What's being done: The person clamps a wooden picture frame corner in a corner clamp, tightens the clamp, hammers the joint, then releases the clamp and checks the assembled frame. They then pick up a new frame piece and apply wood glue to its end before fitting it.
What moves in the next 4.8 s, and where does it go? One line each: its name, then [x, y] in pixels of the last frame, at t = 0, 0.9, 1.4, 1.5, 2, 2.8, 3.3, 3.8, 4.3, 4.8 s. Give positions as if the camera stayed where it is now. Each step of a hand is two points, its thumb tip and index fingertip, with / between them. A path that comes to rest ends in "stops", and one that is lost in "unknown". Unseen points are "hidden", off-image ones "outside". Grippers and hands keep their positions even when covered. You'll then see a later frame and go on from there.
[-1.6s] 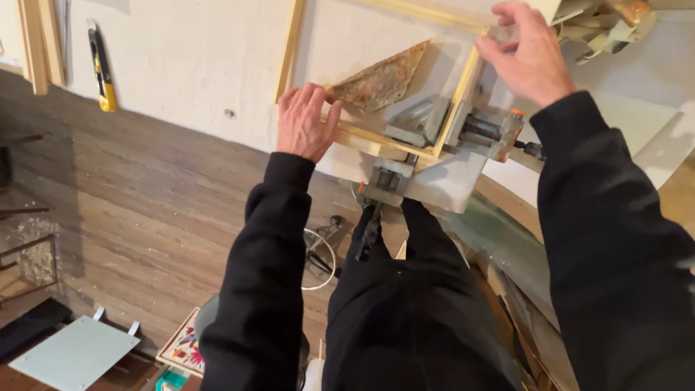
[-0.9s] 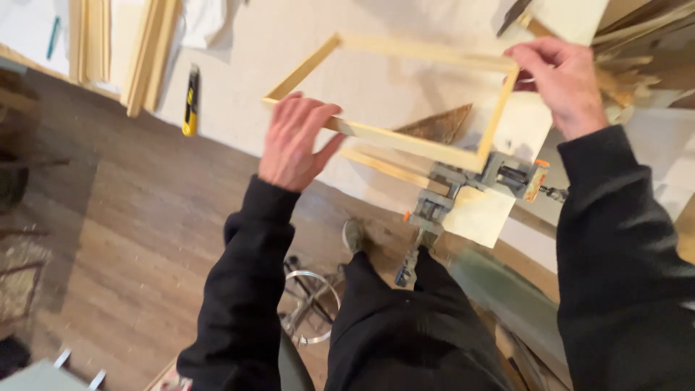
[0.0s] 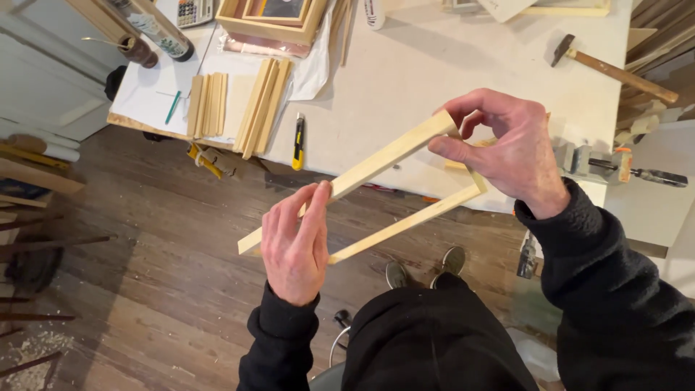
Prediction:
rectangular light wooden picture frame: [369, 190] [352, 212] [349, 216] [348, 220] [343, 217] [338, 198] [346, 222] [342, 226] stops
left hand: [321, 210]/[324, 182] [348, 212]/[346, 177] [347, 219]/[351, 184] [347, 221]/[353, 186] [346, 225]/[351, 191] [365, 234]/[381, 224] [358, 242]/[378, 214] [352, 246]/[371, 218] stops
right hand: [434, 147]/[438, 116] [450, 138]/[424, 126] [442, 233]/[429, 159] [443, 239]/[424, 168] [494, 230]/[490, 127] [466, 248]/[412, 154] [483, 286]/[489, 216] [509, 305]/[510, 230] [490, 346]/[483, 236] [496, 348]/[475, 249]

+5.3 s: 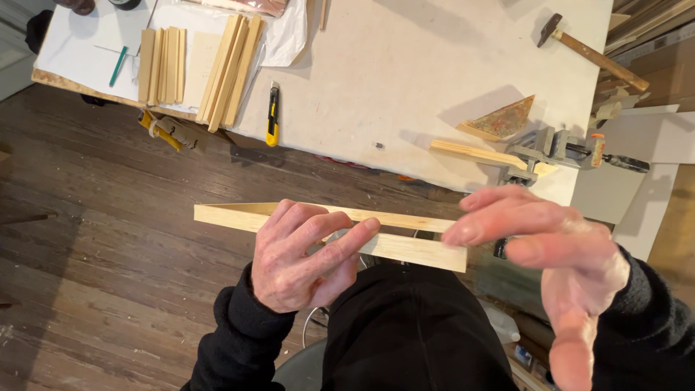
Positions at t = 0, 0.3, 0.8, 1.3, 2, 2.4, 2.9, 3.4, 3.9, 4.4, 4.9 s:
rectangular light wooden picture frame: [335, 229] [338, 230] [335, 231] [335, 232] [330, 233] [333, 231] [368, 189] [339, 168] [354, 167] [373, 171] [375, 173]
left hand: [343, 245]/[372, 221] [344, 244]/[370, 221] [346, 238]/[368, 214] [346, 241]/[370, 215] [342, 243]/[366, 215] [341, 240]/[365, 211] [255, 200]/[256, 171] [245, 176]/[248, 148] [256, 172]/[260, 142] [275, 171]/[283, 142] [274, 169]/[282, 141]
right hand: [588, 377]/[524, 234] [601, 390]/[543, 263] outside/[506, 300] [521, 385]/[509, 262] [509, 372]/[487, 258] [514, 382]/[487, 259] [595, 162]/[616, 162] [589, 177]/[569, 183] [553, 168]/[560, 172] [513, 118]/[510, 82] [551, 85]/[514, 80]

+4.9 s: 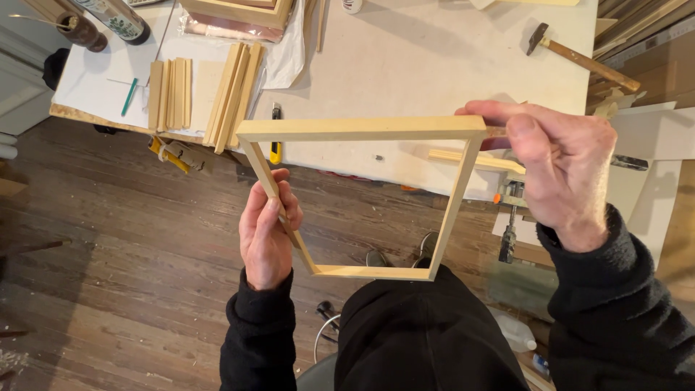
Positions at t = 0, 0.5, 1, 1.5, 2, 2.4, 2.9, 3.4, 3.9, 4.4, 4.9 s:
rectangular light wooden picture frame: [367, 198] [314, 181] [307, 174] [300, 217] [245, 228] [247, 226] [276, 200] [362, 145] [377, 120] [401, 94] outside
left hand: [273, 199]/[279, 172] [228, 184]/[241, 159] [229, 189]/[240, 172] [297, 208]/[306, 194] [239, 205]/[240, 185] [236, 207]/[238, 185] [250, 213]/[257, 197] [242, 218]/[251, 197] [306, 136]/[298, 114] [353, 77]/[352, 67] outside
right hand: [515, 111]/[484, 107] [545, 192]/[531, 228] [439, 264]/[422, 235] [378, 308]/[368, 255] [376, 319]/[378, 285] [393, 297]/[384, 280] [423, 255]/[396, 246] [524, 111]/[484, 120] [487, 168]/[473, 181] [443, 159]/[434, 165] [431, 52]/[416, 61]

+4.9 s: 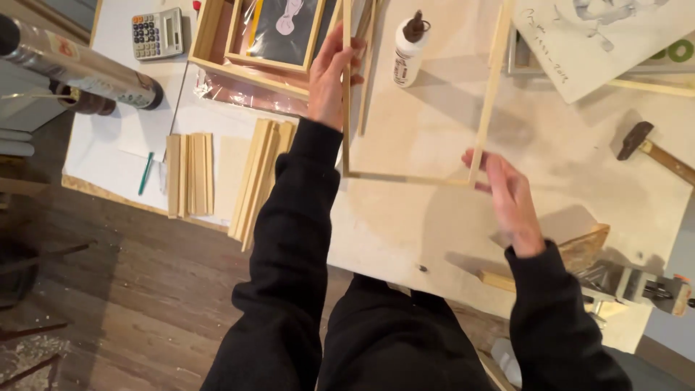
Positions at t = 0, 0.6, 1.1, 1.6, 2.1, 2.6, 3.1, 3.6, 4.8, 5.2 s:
rectangular light wooden picture frame: [421, 71] [415, 86] [391, 78] stops
yellow and black utility knife: [290, 216] [290, 216] [290, 216] [290, 216] [286, 225] outside outside [679, 390] [686, 384] outside
left hand: [347, 51]/[345, 22] [374, 76]/[369, 59] [349, 131]/[348, 103] [382, 244]/[386, 224] [279, 232]/[260, 222] outside [587, 339]/[610, 320] [584, 336]/[606, 319] [580, 332]/[600, 317] [579, 332]/[600, 318]
right hand: [494, 160]/[472, 154] [476, 117]/[460, 135] [375, 187]/[369, 173] [460, 344]/[458, 337] outside outside [640, 359]/[655, 345] [640, 347]/[656, 338] [639, 347]/[649, 334] [625, 356]/[632, 343]

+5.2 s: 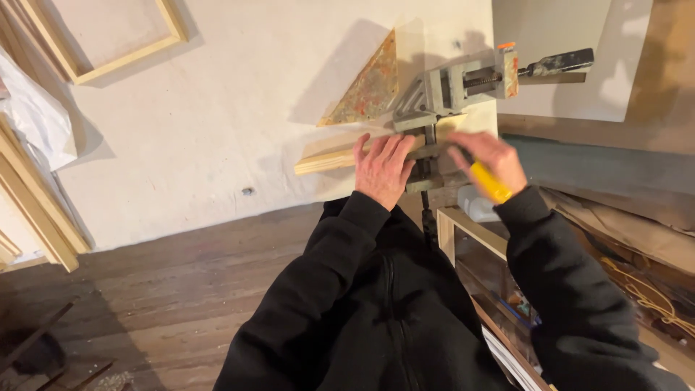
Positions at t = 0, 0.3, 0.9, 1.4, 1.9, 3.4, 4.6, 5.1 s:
yellow and black utility knife: [480, 172] [489, 158] [480, 173] [511, 178] [428, 232] [124, 233] stops
long wooden frame strip: hidden hidden hidden hidden hidden [41, 211] [65, 196] [153, 190]
long wooden frame strip: hidden hidden hidden hidden hidden [63, 200] [86, 188] [175, 187]
left hand: [410, 161]/[411, 136] [410, 162]/[412, 137] [409, 161]/[412, 135] [445, 202]/[431, 167] [351, 274]/[352, 270] [72, 238]/[68, 237] [78, 219]/[68, 219] [154, 213]/[156, 204]
right hand: [451, 158]/[446, 142] [463, 142]/[465, 126] [451, 159]/[445, 142] [483, 181]/[471, 170] [399, 252]/[389, 245] [121, 280]/[107, 280] [107, 275]/[113, 270] [145, 228]/[137, 206]

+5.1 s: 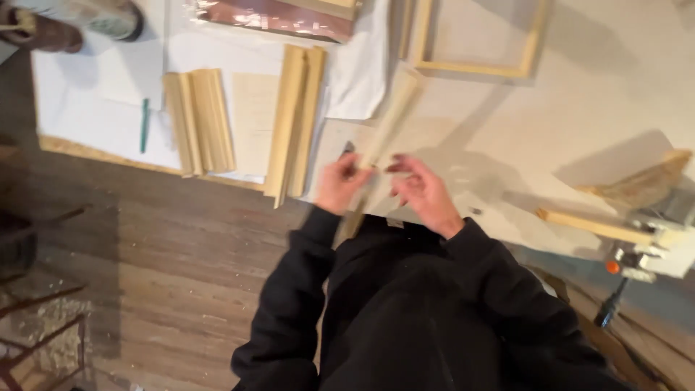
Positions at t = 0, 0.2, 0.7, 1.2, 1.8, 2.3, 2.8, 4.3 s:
long wooden frame strip: [377, 150] [450, 156] [446, 148] [429, 144] [429, 144] [429, 144] [429, 144] [427, 135]
long wooden frame strip: [382, 155] [451, 164] [451, 164] [434, 162] stops
short wooden frame strip: hidden hidden hidden [190, 128] [196, 114] [209, 98] [486, 161] [498, 157]
short wooden frame strip: hidden hidden hidden [200, 124] [207, 112] [215, 100] [486, 170] [517, 183]
left hand: [371, 171]/[369, 162] [441, 174]/[436, 163] [418, 177]/[413, 157] [200, 153]/[191, 152] [225, 123]/[202, 114] [224, 113]/[198, 99] [472, 182]/[475, 158] [406, 157]/[411, 139]
right hand: [395, 186]/[390, 163] [480, 180]/[475, 173] [476, 202]/[472, 197] [455, 184]/[453, 198] [437, 197]/[431, 198] [450, 205]/[444, 205] [489, 215]/[483, 212] [508, 189]/[506, 182]

